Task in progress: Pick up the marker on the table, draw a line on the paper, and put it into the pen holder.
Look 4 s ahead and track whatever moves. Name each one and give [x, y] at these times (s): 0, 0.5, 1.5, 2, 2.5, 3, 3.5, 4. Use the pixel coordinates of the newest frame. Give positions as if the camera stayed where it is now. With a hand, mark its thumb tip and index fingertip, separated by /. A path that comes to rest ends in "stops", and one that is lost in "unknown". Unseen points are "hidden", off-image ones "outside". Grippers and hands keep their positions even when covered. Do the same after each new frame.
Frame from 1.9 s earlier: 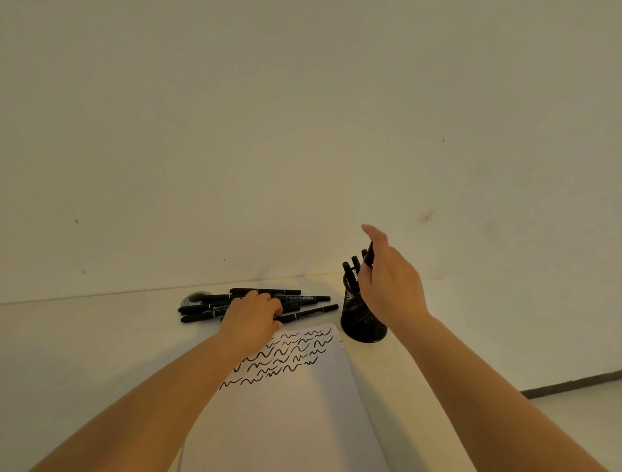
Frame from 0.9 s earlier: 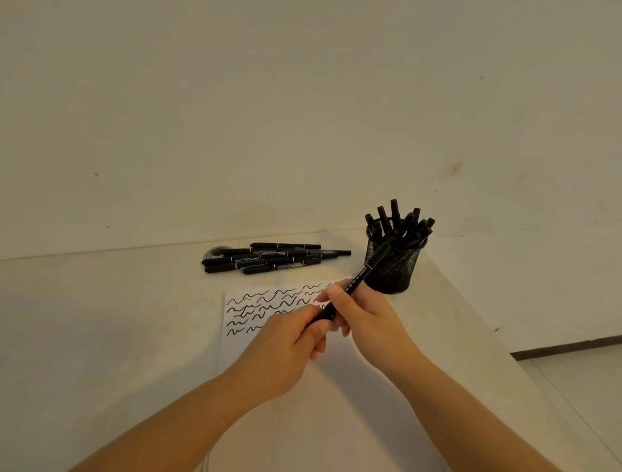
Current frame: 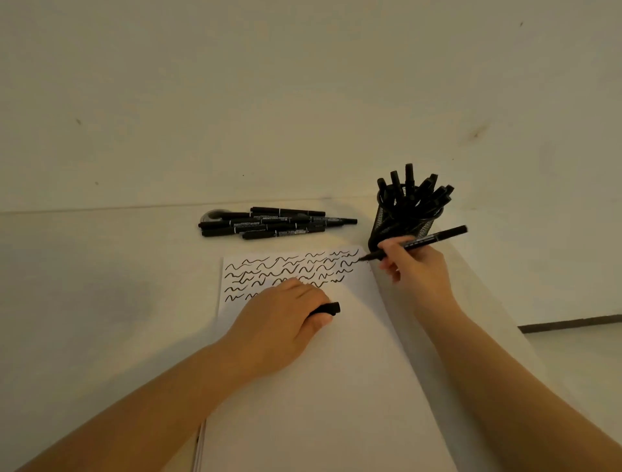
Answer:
black marker: [413, 243] [399, 254] [404, 257] [381, 271] [355, 292] [352, 292] [327, 272] [364, 213]
left hand: [328, 307]/[331, 302] [328, 310]/[329, 304] [322, 301]/[317, 310] [322, 303]/[318, 315] [316, 306]/[310, 319] [316, 307]/[316, 324] [307, 283]/[306, 297] [268, 237]/[267, 223]
right hand: [385, 243]/[379, 250] [372, 257]/[371, 260] [390, 247]/[375, 256] [363, 265]/[365, 274] [338, 297]/[339, 297] [336, 299]/[337, 297] [336, 276]/[336, 257] [351, 218]/[354, 205]

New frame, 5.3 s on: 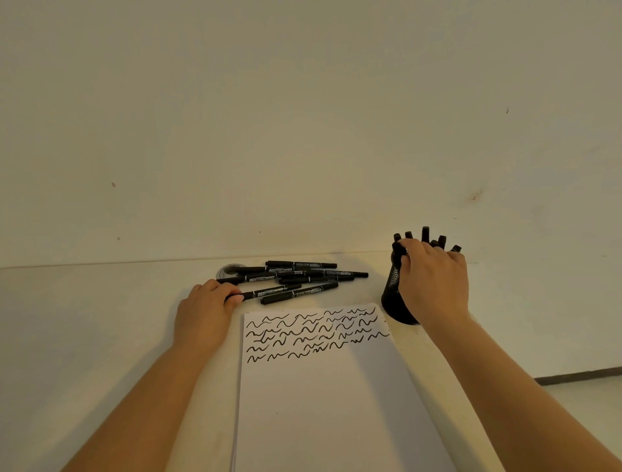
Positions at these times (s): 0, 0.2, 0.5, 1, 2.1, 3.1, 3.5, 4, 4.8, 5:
black marker: [260, 292] [257, 285] [293, 260] [371, 300] [320, 338] [324, 339] [313, 345] [284, 364] [281, 365] [266, 336]
left hand: [236, 290]/[236, 288] [231, 287]/[232, 287] [255, 289]/[271, 298] [273, 372]/[269, 398] [267, 408]/[270, 394] [252, 385]/[246, 394] [247, 382]/[242, 397] [245, 385]/[245, 400] [242, 377]/[253, 395] [239, 355]/[247, 366]
right hand: [411, 256]/[407, 250] [405, 257]/[410, 242] [329, 286]/[319, 284] [359, 284]/[345, 305] [293, 333]/[298, 343] [291, 337]/[294, 338] [302, 339]/[299, 351] [265, 368]/[273, 369] [260, 370]/[267, 364] [298, 320]/[316, 291]

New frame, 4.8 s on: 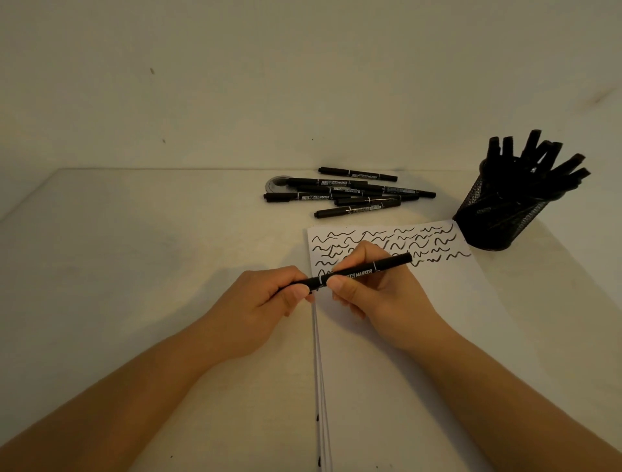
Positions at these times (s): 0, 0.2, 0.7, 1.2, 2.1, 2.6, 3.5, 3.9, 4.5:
black marker: [348, 274] [329, 245] [413, 209] [568, 122] hidden hidden hidden hidden hidden
black marker: hidden hidden hidden hidden [371, 158] [399, 213] [411, 256] [404, 257] [428, 244]
left hand: [305, 283]/[316, 301] [299, 262]/[309, 273] [399, 210]/[386, 198] [337, 202]/[332, 194] [334, 177]/[343, 187] [355, 242]/[366, 283] [313, 251]/[323, 259] [311, 250]/[319, 257] [319, 257]/[322, 261]
right hand: [324, 278]/[333, 271] [368, 229]/[393, 197] [406, 217]/[409, 202] [558, 110]/outside [472, 166]/[454, 167] [359, 218]/[342, 239] [377, 253]/[379, 261] [370, 256]/[376, 266] [396, 237]/[394, 244]

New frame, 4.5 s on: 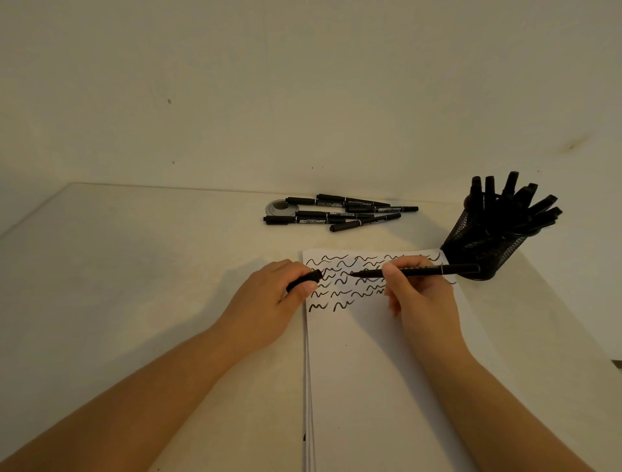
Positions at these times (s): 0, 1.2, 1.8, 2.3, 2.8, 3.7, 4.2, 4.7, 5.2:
black marker: [415, 272] [373, 290] [343, 261] [377, 263] [511, 171] [510, 192] hidden hidden hidden
black marker: [365, 222] [365, 222] [365, 222] [365, 222] [365, 222] [370, 220] [407, 194] [426, 244] [424, 265]
left hand: [312, 279]/[316, 283] [334, 298]/[336, 319] [315, 277]/[325, 288] [349, 274]/[355, 290] [335, 213]/[339, 212] [345, 218]/[341, 213] [354, 219]/[370, 224] [375, 267]/[366, 291] [334, 274]/[332, 280]
right hand: [385, 264]/[383, 270] [362, 292]/[358, 293] [380, 260]/[378, 262] [362, 282]/[358, 268] [505, 160]/[553, 92] [518, 178]/[508, 160] [435, 199]/[419, 201] [396, 233]/[379, 253] [386, 265]/[388, 280]

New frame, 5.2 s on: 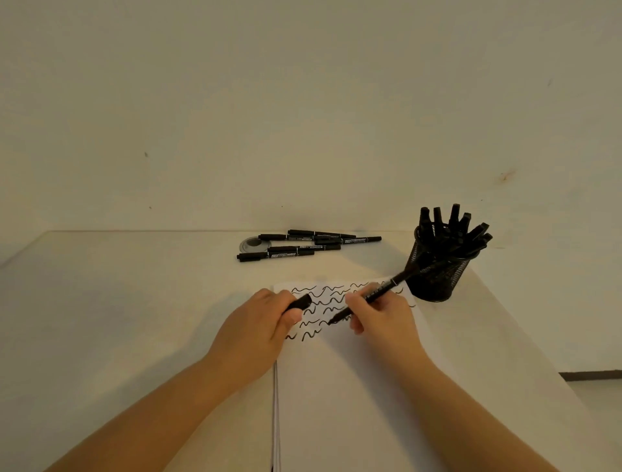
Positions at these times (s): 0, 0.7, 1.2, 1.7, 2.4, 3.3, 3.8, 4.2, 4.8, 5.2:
black marker: [379, 291] [385, 299] [372, 303] [353, 315] [351, 316] [343, 298] [447, 202] [448, 213] [436, 235] hidden
black marker: [276, 255] [276, 255] [276, 255] [276, 255] [276, 255] [276, 255] [276, 255] [284, 258] [295, 249] [345, 248]
left hand: [299, 305]/[298, 311] [291, 313]/[290, 320] [305, 321]/[300, 325] [310, 330]/[309, 330] [311, 326]/[309, 349] [323, 299]/[314, 323] [265, 255]/[263, 242] [268, 258]/[265, 254] [274, 252]/[272, 250] [319, 270]/[325, 272]
right hand: [347, 293]/[349, 308] [354, 295]/[354, 298] [351, 300]/[352, 308] [333, 316]/[335, 318] [330, 321]/[335, 321] [334, 312]/[326, 305] [445, 199]/[472, 160] [448, 207]/[459, 171] [430, 237]/[436, 222] [370, 255]/[365, 257]

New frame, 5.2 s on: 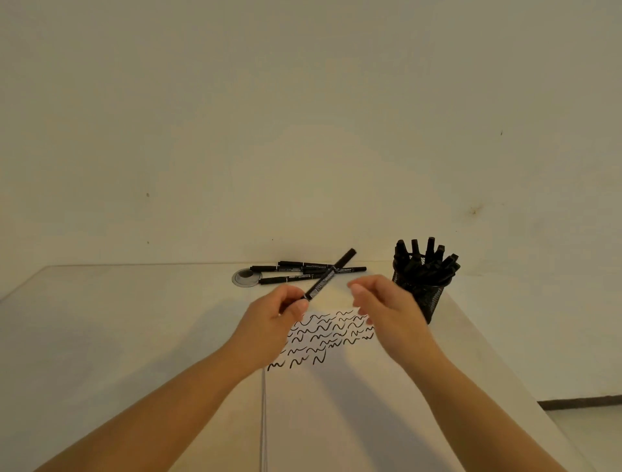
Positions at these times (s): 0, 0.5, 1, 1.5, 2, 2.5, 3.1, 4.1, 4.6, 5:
black marker: [326, 278] [361, 333] [392, 315] [367, 334] [373, 332] [358, 345] [337, 357] [326, 347] [342, 340] [346, 302]
left hand: [305, 299]/[310, 301] [324, 345]/[323, 370] [282, 339]/[284, 371] [291, 352]/[295, 365] [292, 353]/[295, 367] [302, 367]/[300, 375] [311, 371]/[309, 377] [299, 356]/[304, 357] [310, 349]/[315, 352] [314, 288]/[308, 291]
right hand: [350, 285]/[345, 286] [334, 319]/[321, 343] [371, 307]/[368, 324] [350, 332]/[351, 338] [356, 329]/[355, 330] [364, 332]/[342, 350] [336, 357]/[338, 363] [336, 350]/[329, 349] [352, 334]/[345, 333] [344, 304]/[346, 292]

